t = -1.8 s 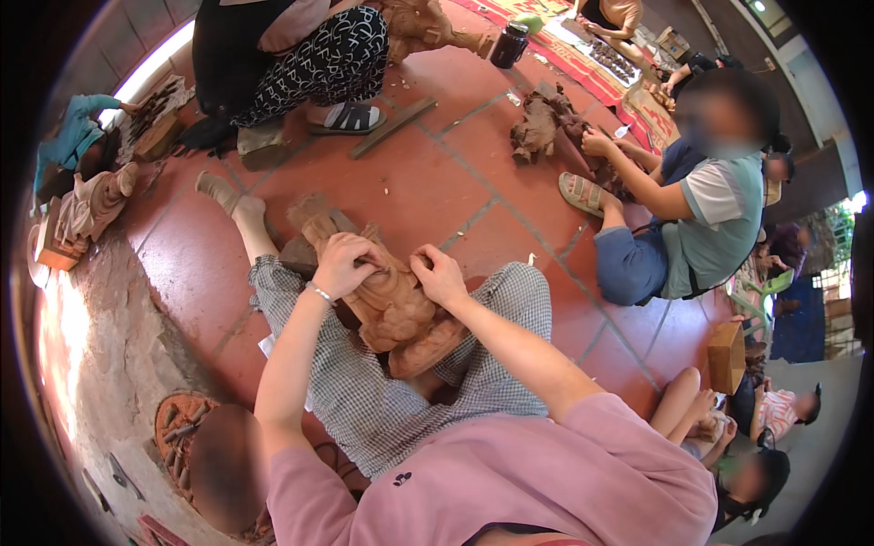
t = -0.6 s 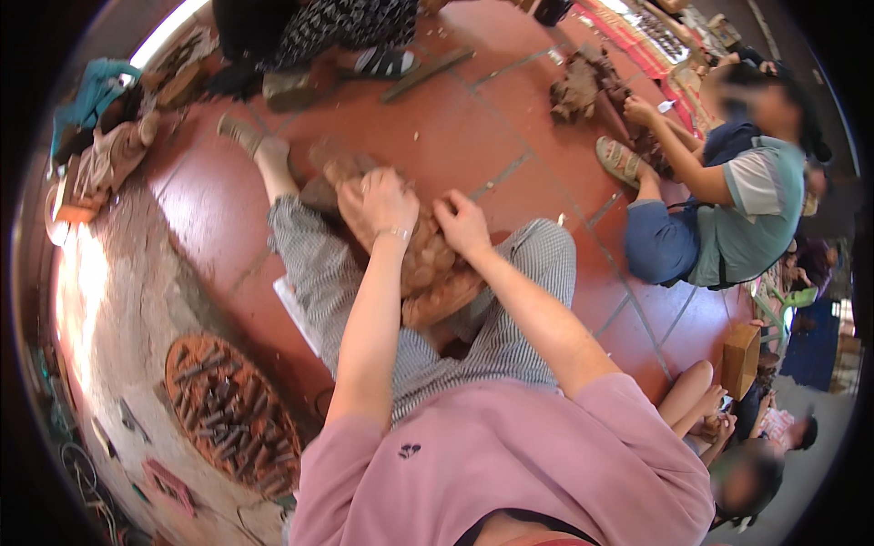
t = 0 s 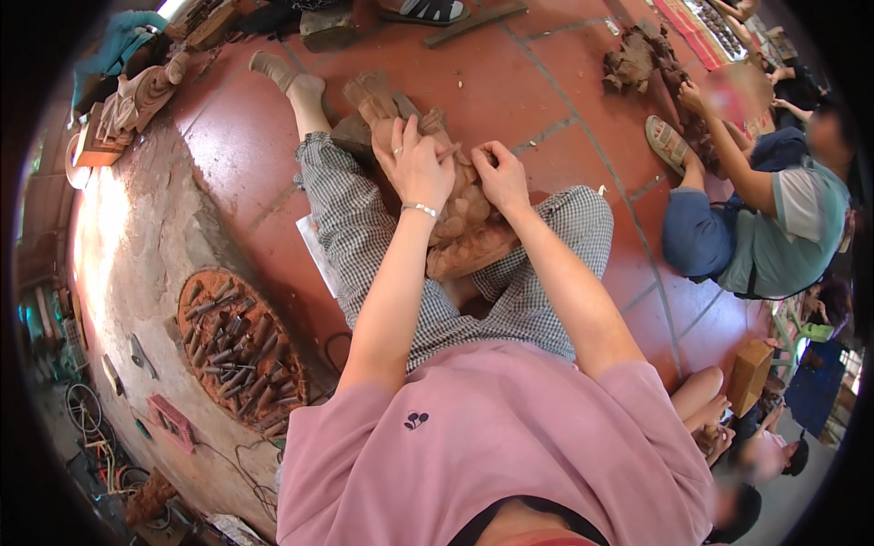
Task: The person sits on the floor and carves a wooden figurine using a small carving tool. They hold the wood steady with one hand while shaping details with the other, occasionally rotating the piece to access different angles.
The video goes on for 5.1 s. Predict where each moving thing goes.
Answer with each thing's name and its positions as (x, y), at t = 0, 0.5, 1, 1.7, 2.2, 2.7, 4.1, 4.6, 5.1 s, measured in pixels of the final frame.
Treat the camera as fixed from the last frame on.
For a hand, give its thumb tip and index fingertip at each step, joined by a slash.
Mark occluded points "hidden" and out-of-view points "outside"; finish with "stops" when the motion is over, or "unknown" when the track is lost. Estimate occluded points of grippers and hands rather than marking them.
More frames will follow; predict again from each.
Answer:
small brown sandpaper piece: (456, 150) (440, 172) (432, 182) (453, 156) (454, 157) (451, 155) (453, 146) (424, 169) (415, 165)
left hand: (446, 153)/(437, 158) (437, 177)/(427, 174) (432, 184)/(419, 184) (451, 160)/(439, 162) (451, 159)/(443, 160) (445, 160)/(436, 161) (446, 146)/(436, 149) (428, 171)/(417, 170) (414, 167)/(409, 161)

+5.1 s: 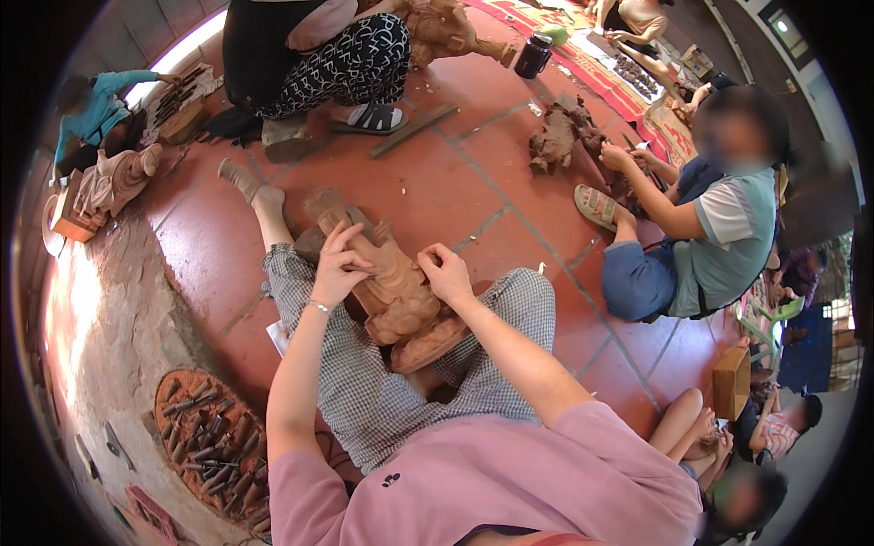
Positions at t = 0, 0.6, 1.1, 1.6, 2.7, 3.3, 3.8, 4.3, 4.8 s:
carved wooden figurine: (389, 283) (395, 283) (394, 284) (394, 285) (380, 281) (373, 276) stops
small brown sandpaper piece: (371, 272) (395, 266) (392, 267) (397, 268) (395, 283) (364, 277) (374, 274) (386, 280) (372, 276)
left hand: (370, 273)/(366, 268) (397, 271)/(391, 270) (393, 271)/(385, 270) (395, 270)/(388, 267) (375, 303)/(356, 288) (394, 306)/(371, 291) stops
right hand: (421, 255)/(425, 255) (423, 255)/(428, 256) (422, 254)/(427, 255) (423, 254)/(429, 256) (411, 285)/(400, 277) (379, 280)/(371, 275) (387, 276)/(382, 273) (390, 280)/(386, 277) (383, 274)/(377, 269)

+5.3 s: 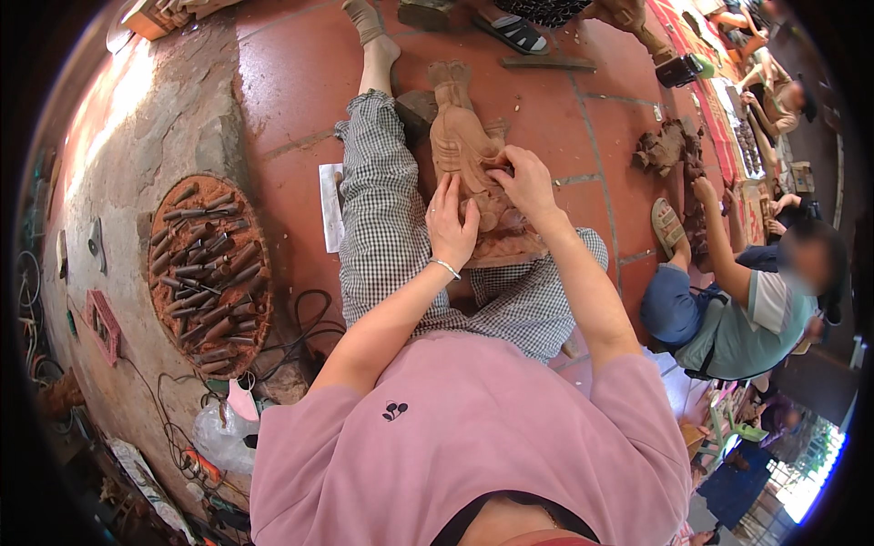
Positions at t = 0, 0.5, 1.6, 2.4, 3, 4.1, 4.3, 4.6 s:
small brown sandpaper piece: (492, 165) (480, 167) (464, 157) (472, 162) (476, 173) (505, 153) (495, 154) (493, 163)
right hand: (491, 170)/(499, 162) (484, 167)/(484, 164) (465, 159)/(475, 158) (473, 164)/(478, 163) (476, 170)/(482, 168) (498, 160)/(499, 158) (490, 159)/(492, 153) (490, 166)/(496, 161)

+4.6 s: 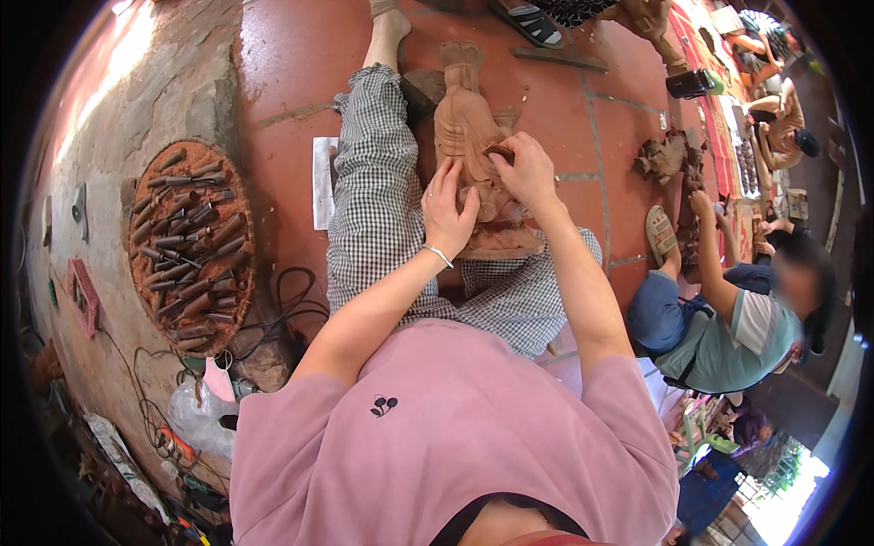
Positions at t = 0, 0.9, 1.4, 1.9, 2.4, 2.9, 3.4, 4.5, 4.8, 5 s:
small brown sandpaper piece: (497, 152) (484, 142) (488, 158) (493, 156) (483, 141) (490, 158) (478, 135) (537, 148) (503, 169) (508, 175)
right hand: (494, 153)/(500, 149) (481, 147)/(490, 143) (486, 165)/(493, 159) (484, 157)/(495, 154) (478, 152)/(490, 153) (484, 160)/(494, 159) (476, 141)/(487, 142) (528, 156)/(532, 158) (512, 174)/(509, 166) (517, 178)/(512, 168)

